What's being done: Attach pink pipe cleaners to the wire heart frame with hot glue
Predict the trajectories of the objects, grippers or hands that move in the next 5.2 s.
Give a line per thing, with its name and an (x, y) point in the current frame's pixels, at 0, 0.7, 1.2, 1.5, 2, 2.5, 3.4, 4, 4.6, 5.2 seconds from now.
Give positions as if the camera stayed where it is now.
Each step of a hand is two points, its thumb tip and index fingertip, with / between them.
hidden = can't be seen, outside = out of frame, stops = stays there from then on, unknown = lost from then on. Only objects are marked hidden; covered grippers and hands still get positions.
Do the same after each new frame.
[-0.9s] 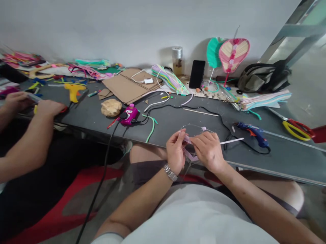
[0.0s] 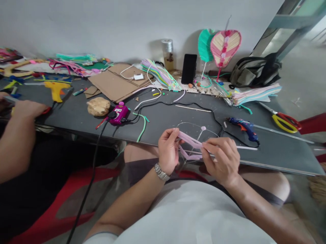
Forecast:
wire heart frame with pink pipe cleaners: (194, 144) (200, 145) (199, 145) (196, 145) (196, 145) (197, 146) (198, 146) (199, 147) (193, 151) (191, 152)
left hand: (181, 129)/(176, 132) (185, 134)/(180, 136) (183, 135)/(179, 137) (177, 134)/(179, 136) (178, 135)/(177, 138) (181, 138)/(179, 139) (181, 139)/(180, 142) (182, 140)/(180, 142) (186, 139)/(184, 142) (188, 142)/(181, 141)
right hand: (201, 149)/(199, 148) (206, 144)/(202, 146) (203, 143)/(202, 143) (201, 143)/(196, 146) (201, 144)/(197, 146) (202, 145)/(198, 147) (203, 145)/(200, 148) (203, 146)/(201, 148) (189, 140)/(188, 144) (193, 141)/(188, 144)

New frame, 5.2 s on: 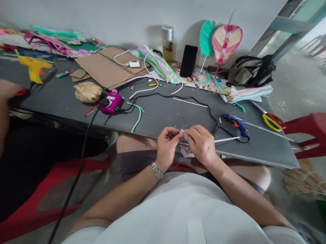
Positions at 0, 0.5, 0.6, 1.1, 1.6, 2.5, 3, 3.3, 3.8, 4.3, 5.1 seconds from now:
wire heart frame with pink pipe cleaners: (187, 144) (186, 145) (186, 146) (192, 146) (190, 140) (189, 140) (189, 141) (188, 142) (190, 142) (190, 142) (186, 135)
left hand: (185, 134)/(178, 133) (185, 131)/(179, 132) (184, 131)/(181, 133) (187, 131)/(184, 135) (187, 129)/(182, 128) (187, 125)/(179, 128) (188, 125)/(180, 128) (188, 125)/(181, 126) (190, 124)/(183, 124) (191, 124)/(186, 123) (183, 117)/(180, 116)
right hand: (189, 133)/(184, 136) (188, 134)/(183, 137) (188, 135)/(183, 138) (187, 133)/(185, 135) (187, 127)/(186, 129) (187, 123)/(185, 126) (188, 123)/(188, 127) (188, 124)/(188, 126) (189, 123)/(189, 126) (191, 122)/(191, 126) (197, 118)/(198, 121)

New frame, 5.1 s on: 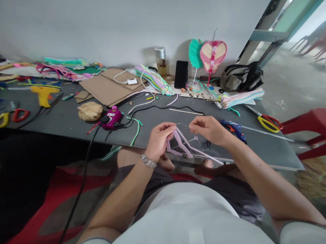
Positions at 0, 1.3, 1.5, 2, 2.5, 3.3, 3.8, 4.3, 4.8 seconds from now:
wire heart frame with pink pipe cleaners: (181, 145) (179, 139) (178, 134) (177, 126) (179, 128) (178, 127) (178, 126) (179, 128) (180, 129)
blue hot glue gun: (233, 127) (233, 127) (233, 127) (233, 127) (236, 127) (198, 118) (195, 122) (191, 122) (191, 123)
left hand: (177, 127)/(175, 127) (171, 117)/(172, 116) (168, 111)/(173, 113) (168, 113)/(166, 112) (170, 113)/(169, 113) (172, 113)/(170, 113) (173, 113)/(171, 111) (171, 113)/(172, 113) (172, 114)/(171, 115)
right hand: (190, 127)/(191, 130) (189, 130)/(188, 132) (190, 126)/(188, 126) (197, 119)/(197, 118) (235, 122)/(235, 130) (189, 123)/(193, 128) (186, 126)/(190, 128) stops

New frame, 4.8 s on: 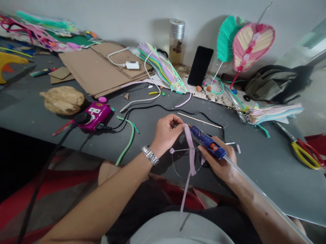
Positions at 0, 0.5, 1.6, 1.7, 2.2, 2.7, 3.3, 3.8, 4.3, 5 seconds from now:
blue hot glue gun: (208, 142) (207, 141) (203, 143) (201, 142) stops
right hand: (200, 148)/(206, 151) (199, 146)/(206, 150) (201, 149)/(202, 146) (201, 149)/(201, 144) (200, 147)/(200, 143) (202, 145)/(201, 143) (202, 143)/(201, 143) stops

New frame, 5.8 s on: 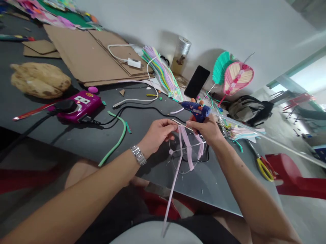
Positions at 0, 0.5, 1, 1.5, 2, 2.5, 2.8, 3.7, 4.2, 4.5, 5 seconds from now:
wire heart frame with pink pipe cleaners: (188, 146) (189, 150) (189, 153) (193, 155) (194, 158) (196, 160) (196, 160) (198, 160) stops
blue hot glue gun: (197, 110) (193, 115) (195, 117) (196, 120) (196, 122) (195, 124) (195, 124) (196, 124) (196, 125) stops
left hand: (178, 127)/(178, 128) (178, 129)/(180, 130) (182, 129)/(183, 131) (184, 133)/(185, 135) (185, 136)/(185, 137) (186, 138)/(185, 139) (186, 139)/(184, 140) (186, 140)/(185, 143) (185, 142)/(185, 145) (189, 140)/(187, 144) (191, 139)/(188, 143)
right hand: (186, 121)/(191, 123) (186, 129)/(189, 126) (188, 131)/(190, 129) (192, 133)/(193, 131) (193, 135)/(194, 132) (194, 137)/(195, 134) (194, 137)/(195, 134) (193, 139)/(195, 134) (194, 140)/(194, 135) stops

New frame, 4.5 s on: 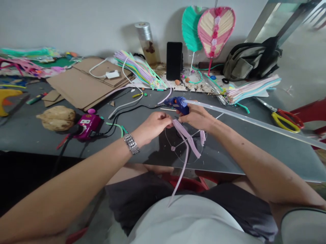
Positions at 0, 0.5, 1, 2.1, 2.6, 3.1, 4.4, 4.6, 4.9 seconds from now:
blue hot glue gun: (178, 104) (180, 104) (179, 105) (182, 104) (181, 105) (181, 106) (181, 105) (181, 106) (185, 104)

